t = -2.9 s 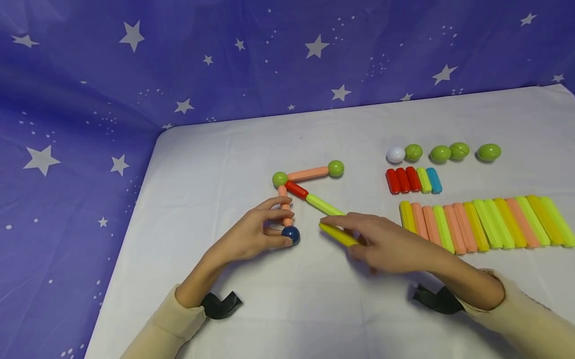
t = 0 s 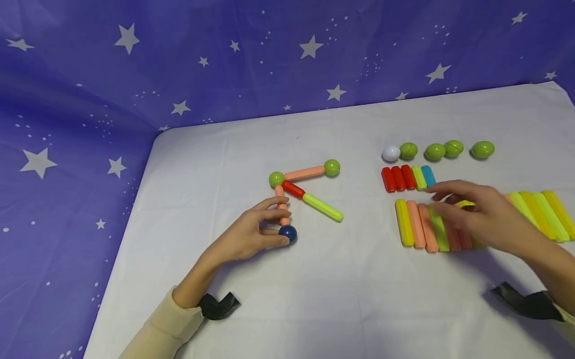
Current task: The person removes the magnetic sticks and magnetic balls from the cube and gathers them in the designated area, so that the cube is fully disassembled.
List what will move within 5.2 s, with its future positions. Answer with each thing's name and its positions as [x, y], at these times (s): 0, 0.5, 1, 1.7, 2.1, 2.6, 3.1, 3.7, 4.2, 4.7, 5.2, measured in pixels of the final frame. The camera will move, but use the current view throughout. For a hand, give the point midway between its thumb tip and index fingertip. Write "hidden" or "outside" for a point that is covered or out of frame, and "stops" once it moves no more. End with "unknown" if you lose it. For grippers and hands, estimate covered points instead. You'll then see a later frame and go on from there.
long lime magnetic stick: [323, 207] [323, 207] [320, 211] [346, 214] [383, 226] [386, 223] [387, 204] stops
right hand: [432, 201] [329, 212] [313, 211] [341, 210] [372, 222] [379, 222] [368, 221] [341, 213] [293, 194] [288, 188] [289, 188]

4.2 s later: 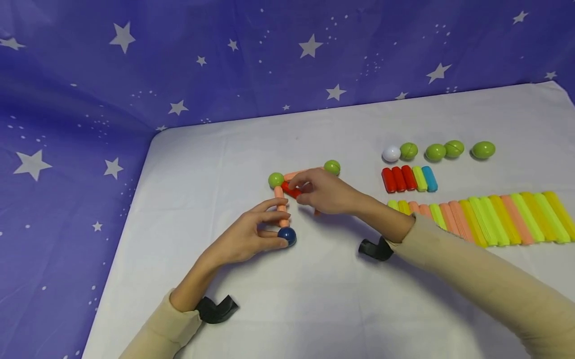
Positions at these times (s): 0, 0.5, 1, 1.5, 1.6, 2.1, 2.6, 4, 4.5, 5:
short red magnetic stick: [292, 190] [291, 190] [292, 191] [301, 197] [307, 196] [374, 183] [437, 177] stops
left hand: [287, 230] [286, 232] [287, 231] [285, 231] [285, 231] [284, 231] [284, 230] [284, 222] [281, 210] [286, 214]
right hand: [292, 195] [288, 189] [289, 189] [296, 194] [303, 193] [370, 181] [432, 175] [434, 177] [433, 180] [435, 182]

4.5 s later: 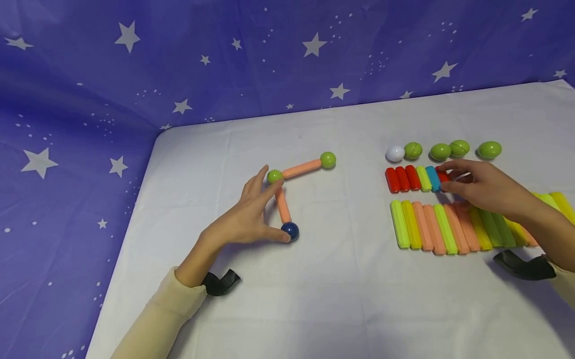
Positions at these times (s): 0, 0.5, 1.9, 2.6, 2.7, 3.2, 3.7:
dark blue magnetic ball: [290, 231] [292, 238] [343, 229] stops
long pink magnetic stick: [283, 203] [284, 209] [312, 226] stops
green magnetic ball: [275, 177] [276, 182] [280, 222] [281, 227] stops
long pink magnetic stick: [302, 169] [302, 170] [285, 194] [283, 197] [282, 197] [288, 199] [280, 198]
green magnetic ball: [328, 160] [326, 160] [288, 169] [282, 173] [282, 173] [292, 174] [276, 174]
left hand: [284, 209] [288, 213] [288, 227] [291, 232] [291, 230] stops
right hand: [437, 180] [440, 182] [346, 234] [336, 234] [336, 233] stops

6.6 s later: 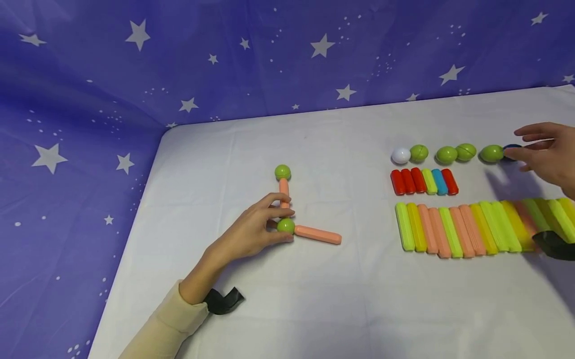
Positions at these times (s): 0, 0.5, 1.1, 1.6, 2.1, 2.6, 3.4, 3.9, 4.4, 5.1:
long pink magnetic stick: [318, 235] [318, 235] [315, 239] [320, 240] [318, 240] [327, 239] [389, 233] [391, 235] [391, 233] [396, 231]
right hand: [499, 139] [355, 212] [308, 240] [312, 238] [311, 237] [321, 237] [381, 222] [379, 230] [380, 231] [385, 229]

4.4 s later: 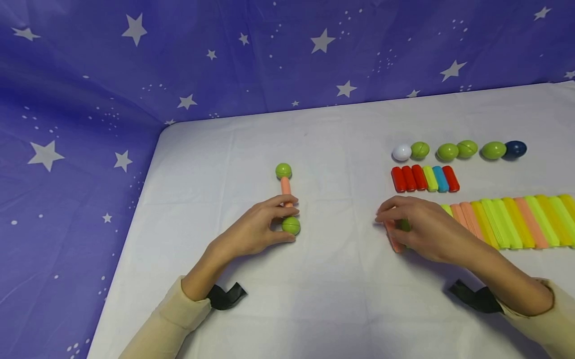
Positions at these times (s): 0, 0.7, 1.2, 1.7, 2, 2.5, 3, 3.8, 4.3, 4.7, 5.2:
green magnetic ball: [291, 226] [292, 227] [306, 231] [322, 233] [323, 234] [330, 233] [335, 230] [389, 175] [395, 145] [382, 150] [382, 152]
long pink magnetic stick: [287, 196] [288, 197] [294, 203] [301, 216] [297, 218] [300, 219] [303, 224] stops
green magnetic ball: [284, 172] [284, 172] [283, 178] [276, 193] [268, 198] [270, 208] [272, 217] stops
right hand: [381, 229] [385, 227] [364, 230] [320, 236] [320, 238] [326, 238] [328, 235] [382, 178] [393, 147] [380, 149] [380, 151]

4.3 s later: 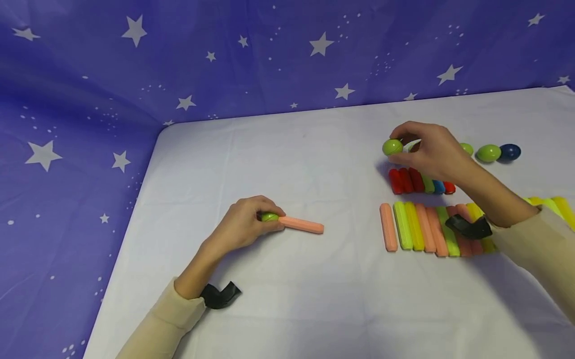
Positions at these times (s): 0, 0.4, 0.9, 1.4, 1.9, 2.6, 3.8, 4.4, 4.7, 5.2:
green magnetic ball: [393, 148] [379, 152] stops
long pink magnetic stick: [302, 225] [301, 225] [302, 226] [302, 226] [303, 230] [304, 230] [367, 229] [374, 226] [376, 225] [382, 225]
right hand: [390, 149] [378, 151] [377, 153] [362, 162] [314, 231] [300, 231] [357, 225] [366, 231] [369, 231] [376, 224]

